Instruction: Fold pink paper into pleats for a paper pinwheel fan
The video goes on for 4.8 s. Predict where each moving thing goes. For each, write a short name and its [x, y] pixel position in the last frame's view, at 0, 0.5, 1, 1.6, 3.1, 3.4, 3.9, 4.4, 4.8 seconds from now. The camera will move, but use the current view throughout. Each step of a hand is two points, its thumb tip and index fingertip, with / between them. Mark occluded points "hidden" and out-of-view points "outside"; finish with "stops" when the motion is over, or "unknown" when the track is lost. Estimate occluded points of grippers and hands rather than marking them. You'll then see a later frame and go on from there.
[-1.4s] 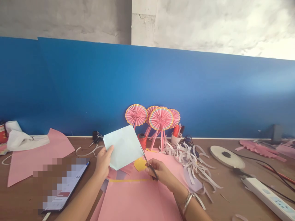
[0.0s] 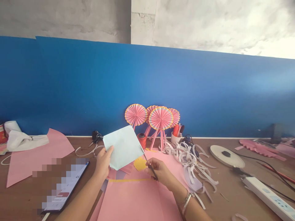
light blue paper sheet: [123, 147] [124, 148] [128, 151] [128, 151] [132, 155] [133, 157] [134, 158] [135, 159] [137, 162]
black-handled scissors: [148, 163] [148, 163] [149, 162] [149, 162] [151, 162] [152, 162] [152, 161] stops
left hand: [115, 146]/[115, 147] [116, 147]/[116, 147] [119, 149]/[119, 149] [119, 149]/[120, 149] [124, 152]/[123, 151] [125, 152]/[124, 153] [127, 153]/[126, 155] [128, 153]/[127, 155] [129, 155]/[128, 158]
right hand: [144, 170]/[147, 167] [144, 170]/[146, 167] [144, 168]/[147, 166] [144, 169]/[148, 166] [147, 170]/[149, 166] [150, 169]/[149, 164] [151, 167]/[150, 164] stops

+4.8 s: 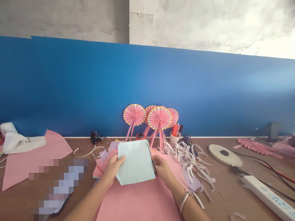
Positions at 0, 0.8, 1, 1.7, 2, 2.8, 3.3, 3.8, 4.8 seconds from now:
light blue paper sheet: [136, 162] [135, 164] [123, 152] [126, 158] [123, 156] stops
black-handled scissors: [153, 160] [153, 159] [160, 161] [162, 166] [166, 165] stops
long light blue paper strip: hidden hidden [156, 161] [154, 158] [151, 160] [138, 171] [127, 183] stops
left hand: [128, 155]/[127, 158] [127, 155]/[127, 157] [114, 151]/[113, 149] [116, 153]/[118, 144] [127, 161]/[133, 158] [124, 170]/[121, 179] [109, 182]/[107, 188] [108, 182]/[103, 188] [105, 186]/[102, 191]
right hand: [150, 166]/[150, 163] [151, 165]/[151, 163] [158, 164]/[161, 162] [164, 164]/[161, 161] [159, 163]/[156, 165] [154, 170]/[154, 174] [149, 179]/[150, 180] stops

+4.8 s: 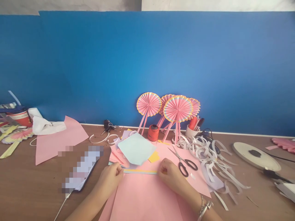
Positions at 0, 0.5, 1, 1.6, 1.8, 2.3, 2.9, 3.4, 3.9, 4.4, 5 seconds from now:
light blue paper sheet: [136, 149] [136, 149] [136, 149] [136, 149] [136, 149] [136, 149] [136, 149] [137, 149] [145, 147] [152, 151] [134, 143]
black-handled scissors: [181, 160] [181, 160] [181, 160] [181, 160] [181, 160] [181, 160] [181, 160] [179, 160] [175, 155] [174, 156] [168, 161]
long light blue paper strip: [141, 173] [141, 172] [142, 172] [142, 173] [143, 173] [151, 174] [150, 186] stops
left hand: [119, 172]/[118, 177] [118, 171]/[117, 176] [117, 171]/[118, 176] [117, 172]/[122, 174] [116, 171]/[119, 173] [137, 189]/[147, 176] [135, 192]/[140, 171] [129, 165]/[137, 159] [136, 162]/[140, 160] [136, 159]/[135, 147] [128, 147]/[129, 146]
right hand: [164, 173]/[165, 174] [163, 173]/[165, 174] [163, 173]/[165, 174] [165, 174]/[164, 172] [167, 174]/[164, 171] [167, 175]/[157, 170] [173, 173]/[166, 176] [184, 165]/[182, 164] [174, 154]/[169, 147] [168, 159]/[167, 155] [163, 164]/[160, 159]

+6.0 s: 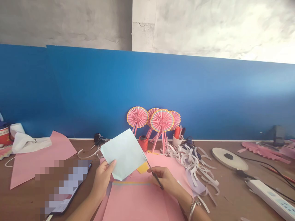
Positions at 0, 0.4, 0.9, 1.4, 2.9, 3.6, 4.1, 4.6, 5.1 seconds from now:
light blue paper sheet: [124, 154] [123, 154] [123, 154] [124, 154] [124, 154] [124, 154] [124, 154] [125, 155] [129, 159]
left hand: [116, 159]/[117, 157] [117, 159]/[117, 158] [117, 159]/[117, 158] [117, 159]/[117, 158] [117, 159]/[117, 158] [117, 159]/[118, 157] [118, 159]/[118, 159] [118, 160]/[119, 158] [122, 162]/[123, 162]

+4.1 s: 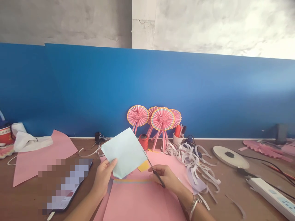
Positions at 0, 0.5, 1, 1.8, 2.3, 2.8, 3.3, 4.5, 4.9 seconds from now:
light blue paper sheet: [124, 153] [125, 153] [129, 157] [129, 157] [120, 155] [123, 163] [123, 164] [129, 155] [132, 157]
black-handled scissors: [153, 170] [155, 170] [154, 170] [154, 170] [157, 176] [155, 185] [154, 186] [167, 167] [167, 163]
left hand: [118, 158]/[119, 157] [118, 158]/[119, 156] [122, 161]/[123, 161] [121, 160]/[122, 160] [109, 158]/[111, 149] [110, 162]/[114, 154] [110, 162]/[115, 152] [121, 161]/[122, 156] [124, 163]/[125, 160]
right hand: [149, 176]/[149, 174] [151, 177]/[149, 173] [150, 177]/[148, 173] [150, 178]/[148, 174] [158, 187]/[153, 183] [160, 198]/[160, 198] [162, 198]/[166, 195] [168, 173]/[167, 166] [157, 165]/[154, 161]

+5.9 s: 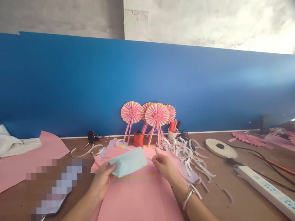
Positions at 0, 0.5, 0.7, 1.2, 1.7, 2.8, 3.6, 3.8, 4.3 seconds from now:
light blue paper sheet: [129, 162] [117, 154] stops
long light blue paper strip: [128, 179] [128, 179] [128, 179] [128, 179] [128, 179] [128, 179] [128, 179] [128, 179] [121, 176]
short light blue paper strip: [152, 160] [150, 174] [150, 173] [149, 177] [149, 177] [150, 177] [151, 177] [150, 177] [147, 173]
left hand: [118, 164]/[117, 159] [115, 163]/[115, 165] [123, 167]/[125, 174] [140, 189]/[144, 198] [140, 188]/[144, 195] [145, 187]/[149, 185] [146, 188]/[149, 183] [144, 189]/[149, 182] [140, 179]/[142, 166]
right hand: [154, 162]/[153, 163] [154, 174]/[150, 171] [157, 172]/[151, 173] [158, 174]/[149, 171] [158, 175]/[150, 172] [157, 176]/[150, 173] [160, 174]/[155, 175] [155, 175]/[154, 176] [151, 172]/[153, 174]

